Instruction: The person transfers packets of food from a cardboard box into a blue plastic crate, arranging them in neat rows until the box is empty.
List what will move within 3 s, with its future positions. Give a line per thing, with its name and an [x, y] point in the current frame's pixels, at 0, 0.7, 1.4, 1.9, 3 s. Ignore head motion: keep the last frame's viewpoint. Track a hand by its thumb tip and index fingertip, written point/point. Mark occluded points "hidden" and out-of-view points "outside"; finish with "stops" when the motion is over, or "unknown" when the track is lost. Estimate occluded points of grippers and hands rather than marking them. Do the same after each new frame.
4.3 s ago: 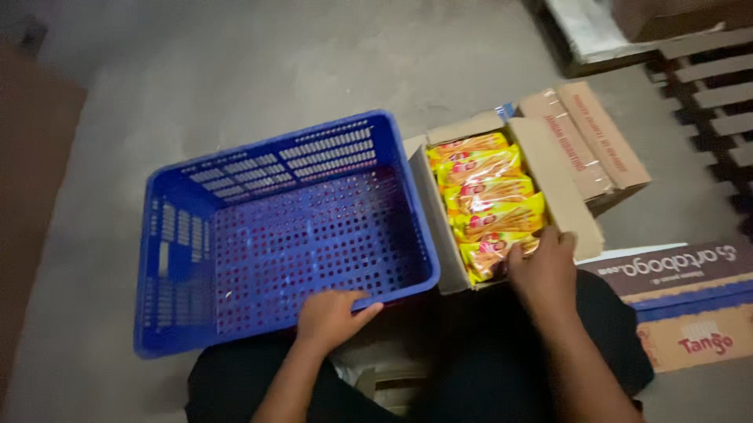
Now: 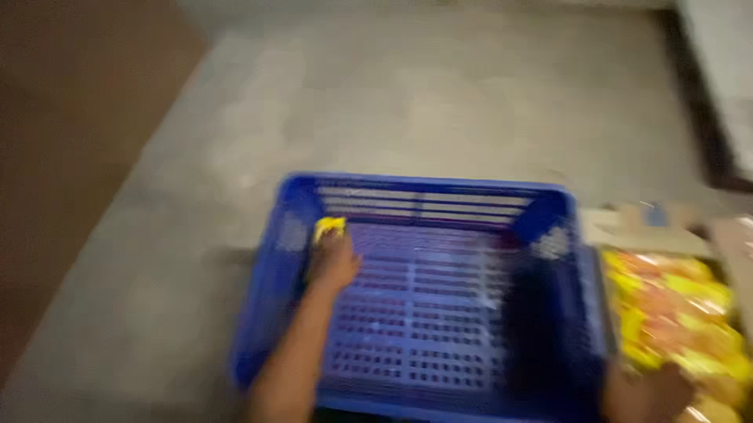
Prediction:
yellow snack packet: hidden [706, 388] [721, 396] [733, 418] outside
left hand: [360, 258]/[351, 242] [480, 409]/[480, 401] [491, 409]/[488, 403] [490, 409]/[485, 403] [505, 418]/[471, 389]
right hand: [616, 355]/[656, 379] [685, 410]/[700, 398] [709, 380]/outside [725, 410]/outside outside

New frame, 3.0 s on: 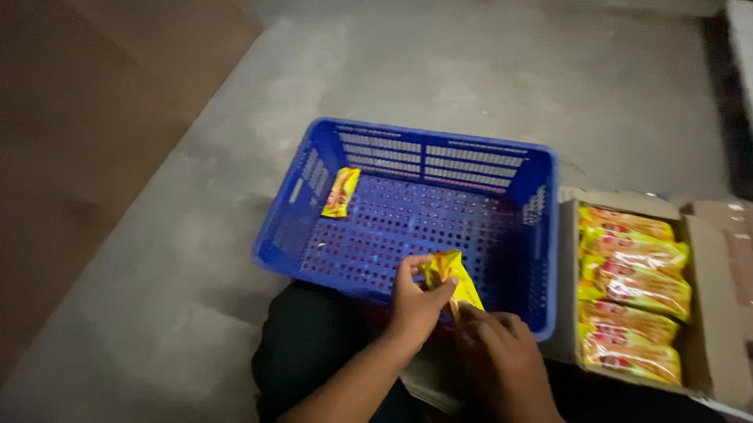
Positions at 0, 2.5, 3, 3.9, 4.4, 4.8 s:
yellow snack packet: [453, 286] [356, 182] [360, 182] [365, 192] stops
left hand: [450, 280]/[429, 260] [372, 201]/[363, 184] [364, 191]/[357, 178] [432, 276]/[435, 273] [423, 275]/[419, 277] [431, 272]/[428, 273]

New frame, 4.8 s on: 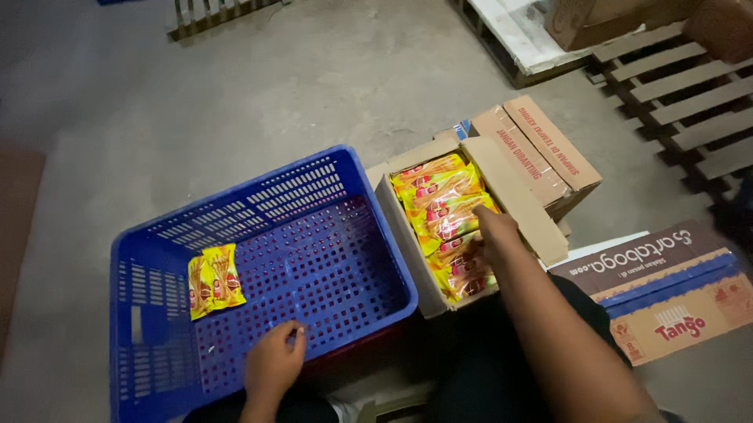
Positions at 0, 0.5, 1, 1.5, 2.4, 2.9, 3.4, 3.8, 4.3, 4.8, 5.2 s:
yellow snack packet: [453, 221] [456, 218] [455, 225] [457, 229] [332, 366] [248, 317] [233, 262] [244, 260] [245, 263] [247, 260] [247, 269]
left hand: [302, 330]/[303, 329] [303, 330]/[306, 329] [302, 333]/[306, 332] [301, 334]/[304, 335] [314, 400]/[307, 357] [241, 350]/[231, 351] [239, 267]/[238, 267] [248, 268]/[245, 267] [263, 279]/[251, 260] [271, 270]/[257, 255] [282, 302]/[284, 292]
right hand: [475, 208]/[495, 222] [463, 205]/[500, 224] [482, 214]/[490, 193] [481, 253]/[483, 227] [379, 367]/[349, 336] [371, 270]/[370, 235] [384, 266]/[393, 229] [408, 240]/[416, 233] [403, 238]/[408, 233] [377, 267]/[384, 235] [360, 269]/[370, 239]

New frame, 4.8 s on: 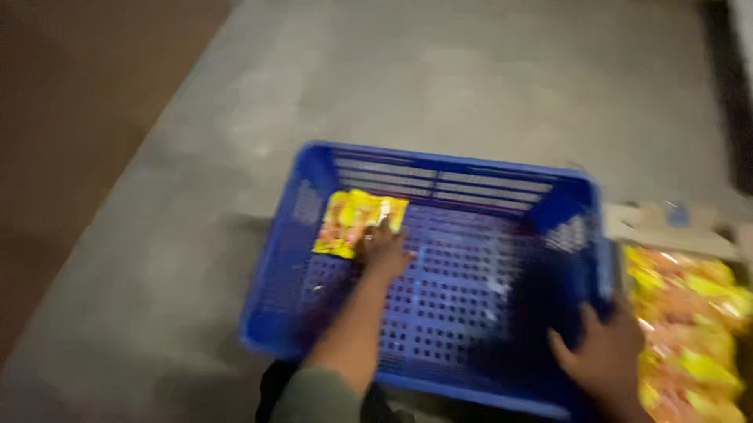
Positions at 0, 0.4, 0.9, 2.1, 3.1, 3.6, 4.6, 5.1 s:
yellow snack packet: [677, 299] [677, 299] [677, 299] [664, 303] [590, 402] outside [416, 233] [408, 237]
left hand: [414, 257]/[404, 231] [446, 318]/[446, 304] [453, 376]/[444, 375] [408, 350]/[415, 345] outside/[515, 395] outside [427, 243]/[407, 220] [413, 248]/[403, 245]
right hand: [552, 336]/[581, 306] [556, 339]/[582, 311] [604, 381]/[615, 356] [738, 350]/[741, 301] outside outside [579, 367]/[617, 337] unknown

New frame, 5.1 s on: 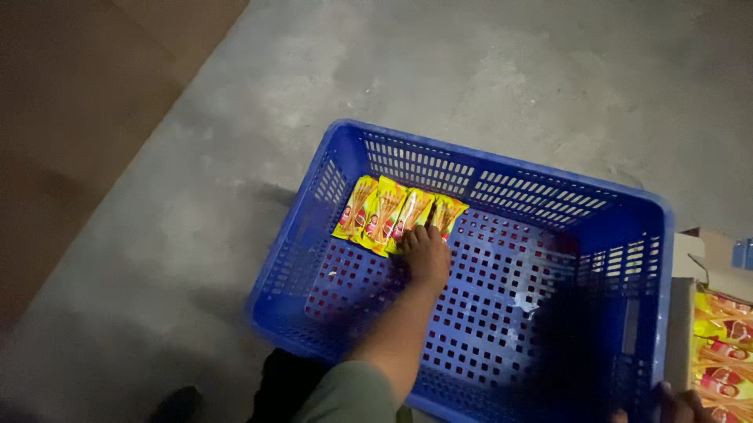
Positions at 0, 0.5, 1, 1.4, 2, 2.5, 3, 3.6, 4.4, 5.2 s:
left hand: [444, 241]/[434, 236] [464, 255]/[449, 224] [449, 248]/[441, 220] [465, 266]/[455, 229] [498, 403]/[500, 393] [500, 407]/[494, 399] [499, 403]/[494, 393] [499, 402]/[493, 389] [498, 405]/[491, 397] outside

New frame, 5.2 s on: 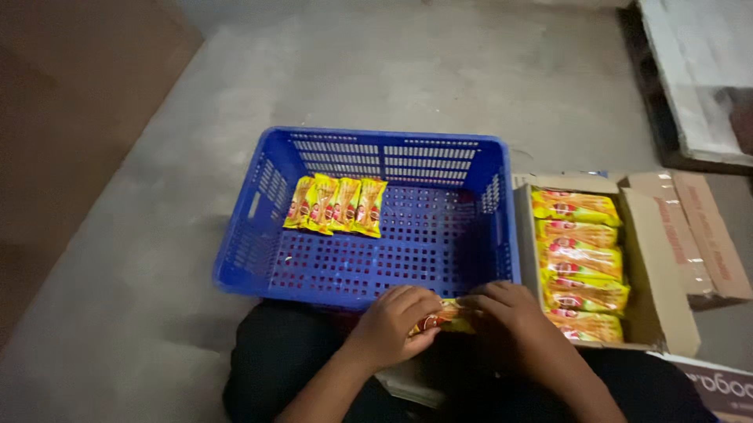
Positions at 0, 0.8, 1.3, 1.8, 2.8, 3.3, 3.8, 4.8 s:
yellow snack packet: [445, 316] [400, 192] [395, 201] [391, 197] [398, 196] [399, 199] [407, 207] [407, 207]
left hand: [435, 329]/[441, 307] [400, 201]/[402, 187] [407, 216]/[401, 197] [412, 212]/[405, 187] [415, 218]/[398, 193] [417, 224]/[408, 201] [438, 291]/[438, 280] [436, 283]/[437, 285]
right hand: [471, 326]/[461, 307] [508, 304]/[508, 265] [528, 326]/[529, 289] [540, 340]/[539, 294] [536, 340]/[539, 297] [504, 302]/[505, 270] [508, 298]/[510, 269] [635, 312]/[622, 280]

